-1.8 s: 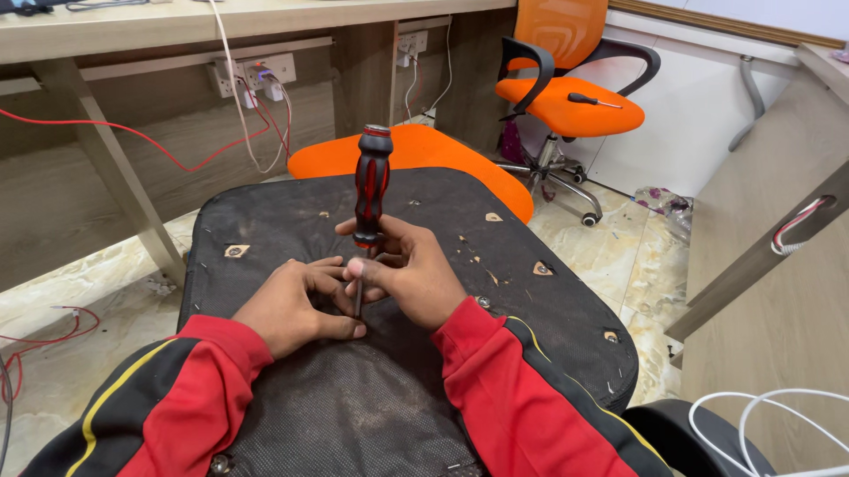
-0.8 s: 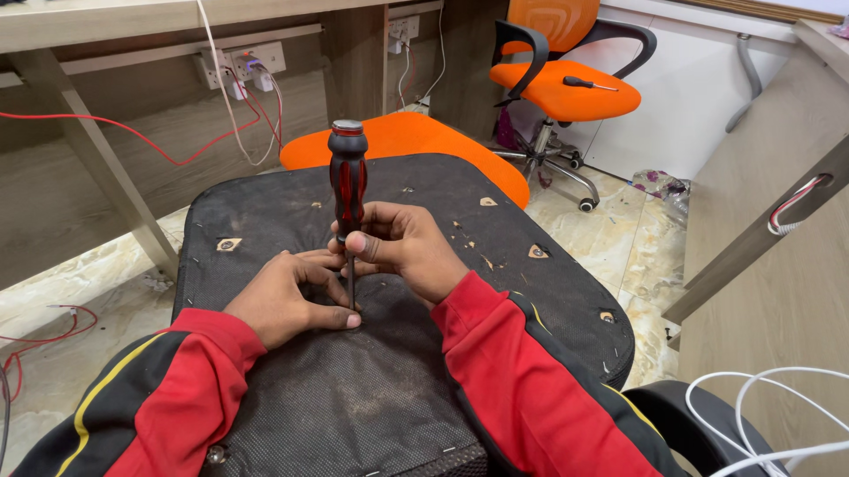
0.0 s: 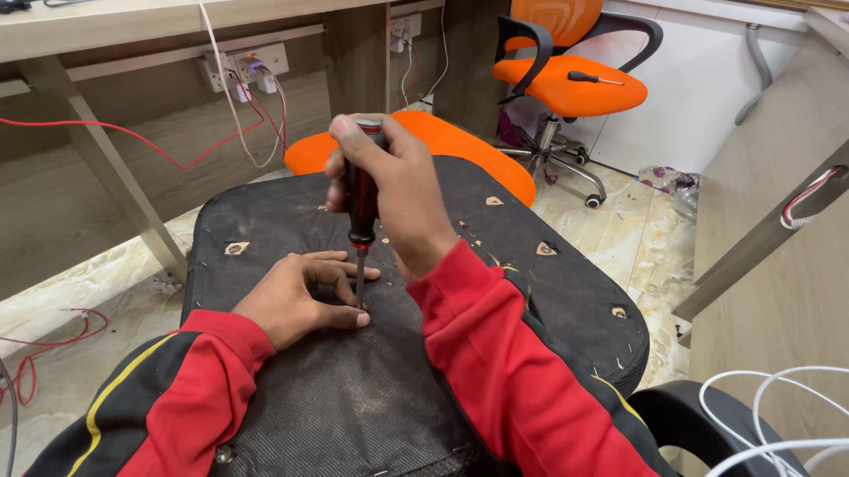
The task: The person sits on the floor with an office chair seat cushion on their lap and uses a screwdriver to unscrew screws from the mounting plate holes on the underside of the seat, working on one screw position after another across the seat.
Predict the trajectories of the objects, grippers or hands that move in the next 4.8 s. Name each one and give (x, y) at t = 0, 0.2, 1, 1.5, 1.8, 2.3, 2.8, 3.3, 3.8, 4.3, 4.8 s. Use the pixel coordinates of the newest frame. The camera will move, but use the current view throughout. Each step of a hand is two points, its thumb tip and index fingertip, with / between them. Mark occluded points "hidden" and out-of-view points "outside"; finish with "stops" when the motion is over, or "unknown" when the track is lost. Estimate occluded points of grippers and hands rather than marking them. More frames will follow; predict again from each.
large red and black screwdriver: (362, 207) (365, 206) (343, 204) (316, 208) (335, 206) (351, 206) (345, 205) (358, 202) (328, 211) (342, 208) (350, 202)
left hand: (361, 323)/(342, 320) (360, 325)/(343, 321) (363, 322)/(335, 319) (360, 320)/(359, 303) (362, 325)/(352, 319) (367, 325)/(350, 318) (360, 326)/(347, 321) (368, 324)/(354, 310) (361, 325)/(350, 309) (363, 325)/(359, 310) (356, 323)/(351, 307)
right hand: (347, 121)/(336, 130) (334, 105)/(350, 154) (321, 230)/(320, 197) (317, 240)/(310, 212) (326, 244)/(324, 200) (324, 242)/(329, 205) (325, 245)/(324, 210) (354, 241)/(334, 211) (340, 273)/(334, 237) (337, 278)/(342, 250) (339, 275)/(342, 264)

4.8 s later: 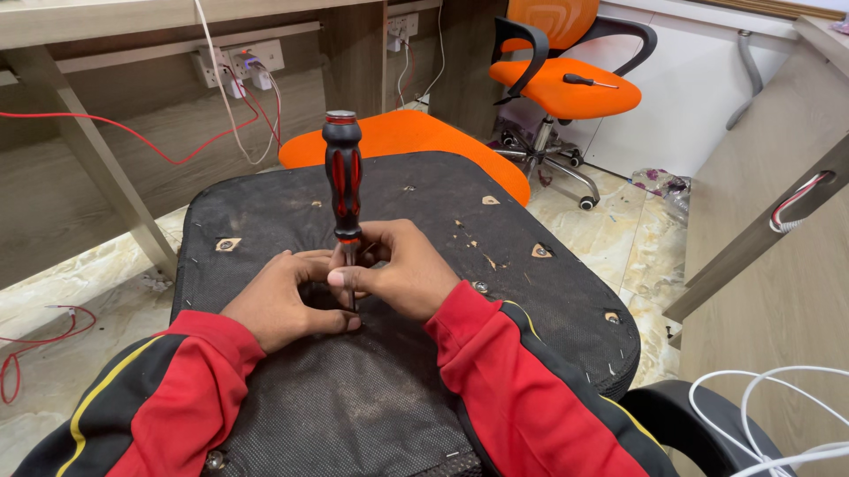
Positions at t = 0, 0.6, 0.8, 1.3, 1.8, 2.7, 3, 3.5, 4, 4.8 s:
right hand: (334, 276)/(337, 265) (335, 276)/(336, 250) (344, 267)/(335, 234) (339, 266)/(339, 233) (341, 262)/(342, 231) (333, 270)/(338, 250) (345, 256)/(338, 242) (349, 265)/(334, 253) stops

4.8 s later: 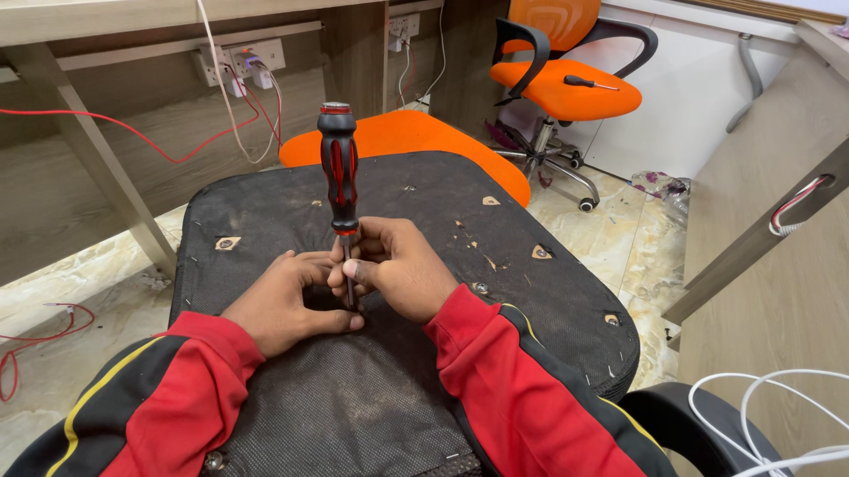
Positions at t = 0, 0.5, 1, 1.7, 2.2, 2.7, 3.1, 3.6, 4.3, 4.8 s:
large red and black screwdriver: (342, 197) (342, 194) (349, 195) (346, 195) (359, 187) (375, 186) (375, 187) (345, 194) (347, 193) (334, 196)
left hand: (359, 327)/(348, 308) (360, 323)/(356, 298) (355, 318)/(356, 287) (362, 325)/(348, 296) (359, 317)/(349, 294) (362, 313)/(346, 300) (361, 314)/(341, 300) (361, 316)/(349, 281) (363, 318)/(337, 294) (362, 320)/(345, 298)
right hand: (347, 264)/(337, 257) (346, 263)/(336, 254) (350, 262)/(339, 254) (347, 259)/(339, 252) (358, 247)/(348, 241) (364, 238)/(358, 232) (360, 242)/(355, 234) (338, 261)/(346, 250) (341, 260)/(332, 249) (342, 261)/(329, 243)

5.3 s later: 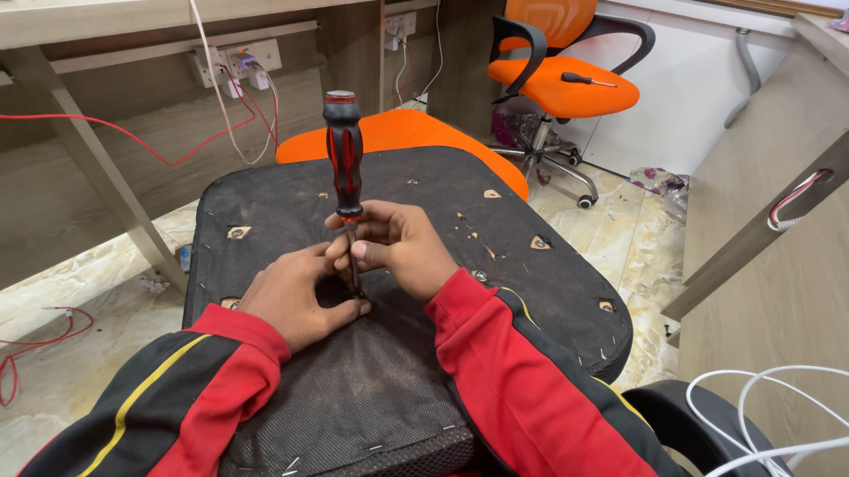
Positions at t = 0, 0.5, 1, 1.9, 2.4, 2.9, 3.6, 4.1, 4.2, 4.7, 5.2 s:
large red and black screwdriver: (348, 186) (330, 198) (334, 195) (369, 196) (330, 224) (359, 216) (357, 231) (367, 224) (383, 214) (366, 228) (363, 231)
left hand: (365, 308)/(348, 284) (365, 303)/(347, 284) (365, 304)/(345, 283) (348, 267)/(324, 219) (313, 250)/(305, 221) (351, 263)/(341, 213) (367, 313)/(351, 240) (372, 319)/(353, 246) (372, 320)/(354, 254) (369, 319)/(361, 256) (368, 313)/(357, 254)
right hand: (354, 248)/(335, 223) (343, 255)/(331, 239) (344, 253)/(337, 241) (383, 221)/(371, 219) (377, 209)/(366, 193) (351, 225)/(347, 218) (353, 248)/(359, 230) (362, 244)/(367, 219) (368, 235)/(373, 212) (358, 248)/(363, 224) (357, 255)/(363, 226)

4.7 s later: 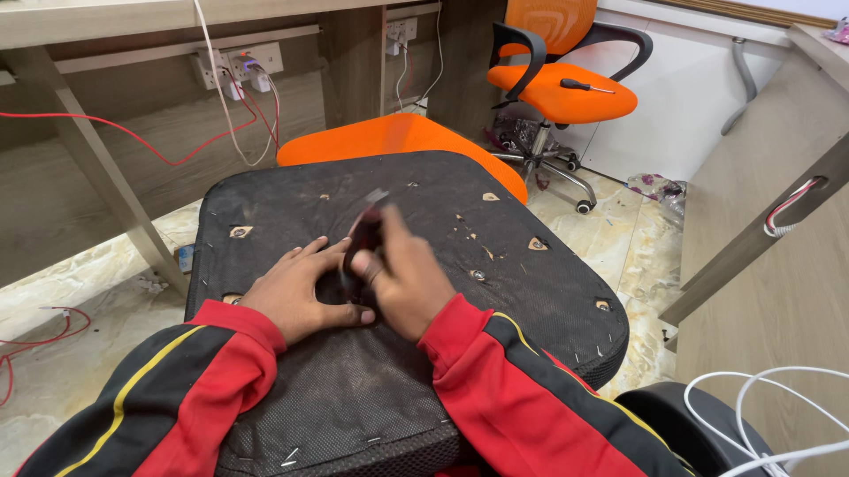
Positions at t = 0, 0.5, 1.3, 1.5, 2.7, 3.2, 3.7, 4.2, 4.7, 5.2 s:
large red and black screwdriver: (366, 229) (362, 232) (377, 225) (375, 227) (409, 237) (414, 247) (416, 242) (422, 251) (410, 238) (416, 245)
left hand: (367, 320)/(360, 257) (366, 314)/(357, 255) (359, 296)/(348, 276) (357, 292)/(347, 273) (363, 299)/(344, 290) stops
right hand: (357, 248)/(363, 225) (356, 256)/(363, 227) (369, 246)/(384, 221) (368, 248)/(383, 223) (380, 242)/(397, 246) (388, 248)/(418, 227) (379, 254)/(414, 231) (391, 254)/(419, 238) (374, 248)/(407, 215) (385, 246)/(411, 236)

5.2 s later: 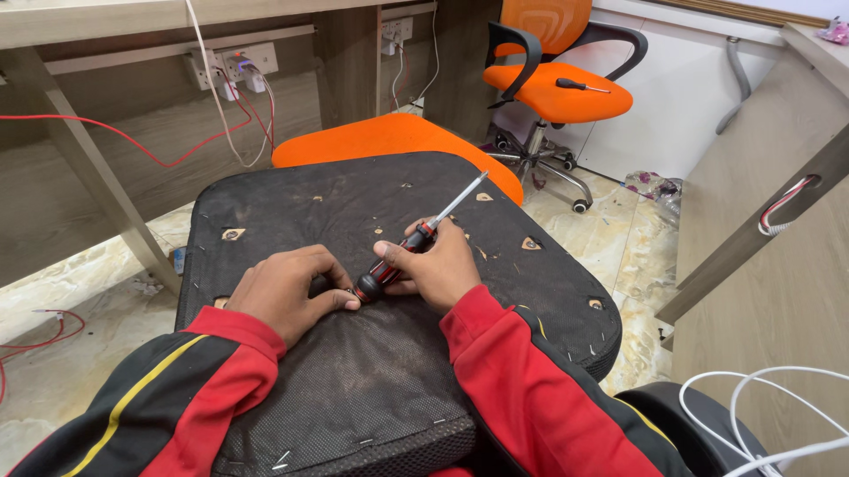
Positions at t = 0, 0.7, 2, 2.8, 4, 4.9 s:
large red and black screwdriver: (413, 244) (412, 241) (405, 234) (391, 229) (374, 235) (390, 232)
left hand: (356, 302)/(343, 288) (361, 299)/(348, 285) (362, 299)/(343, 287) (362, 304)/(344, 273) (355, 306)/(343, 271) (357, 299)/(343, 288)
right hand: (381, 246)/(407, 235) (381, 244)/(407, 227) (388, 254)/(399, 202) (370, 253)/(379, 226) (353, 259)/(373, 238) (365, 254)/(389, 238)

